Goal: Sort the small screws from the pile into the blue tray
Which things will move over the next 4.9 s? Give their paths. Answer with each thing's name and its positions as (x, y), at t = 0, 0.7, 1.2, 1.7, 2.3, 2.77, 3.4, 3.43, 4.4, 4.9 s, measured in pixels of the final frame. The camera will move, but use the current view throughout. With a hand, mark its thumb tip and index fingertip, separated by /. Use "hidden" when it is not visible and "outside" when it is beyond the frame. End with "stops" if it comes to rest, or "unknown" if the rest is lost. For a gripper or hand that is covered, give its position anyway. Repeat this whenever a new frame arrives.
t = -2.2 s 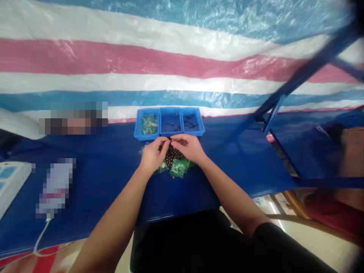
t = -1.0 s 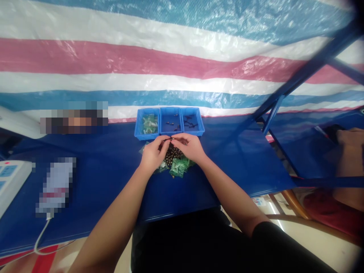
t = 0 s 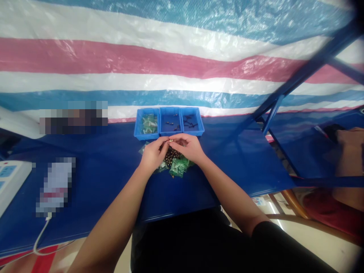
small black screw: (170, 140) (171, 140) (171, 138) (173, 138) (177, 135) hidden hidden hidden hidden hidden
right hand: (171, 144)/(170, 139) (172, 144)/(170, 139) (173, 141)/(172, 138) (174, 141)/(173, 140) (179, 138)/(177, 135) (175, 150)/(170, 149) (175, 147)/(171, 147) stops

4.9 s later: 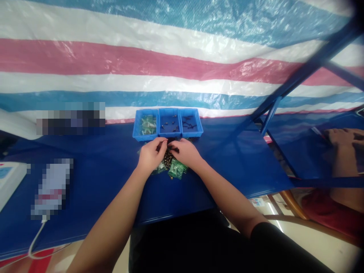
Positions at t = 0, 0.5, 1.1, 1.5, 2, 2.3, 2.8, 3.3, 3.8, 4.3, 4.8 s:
right hand: (172, 151)/(168, 147) (176, 143)/(173, 139) (171, 143)/(171, 139) stops

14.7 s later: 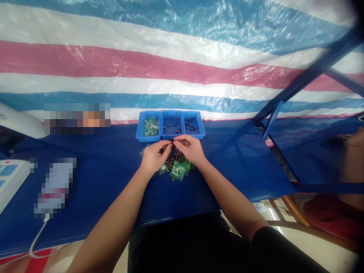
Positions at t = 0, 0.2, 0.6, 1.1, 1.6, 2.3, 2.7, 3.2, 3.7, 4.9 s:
right hand: (175, 143)/(174, 140) (175, 144)/(175, 142) (176, 143)/(175, 136) (171, 156)/(170, 154) (172, 159)/(173, 157) (176, 144)/(175, 145) (175, 143)/(173, 144) (174, 144)/(173, 141) stops

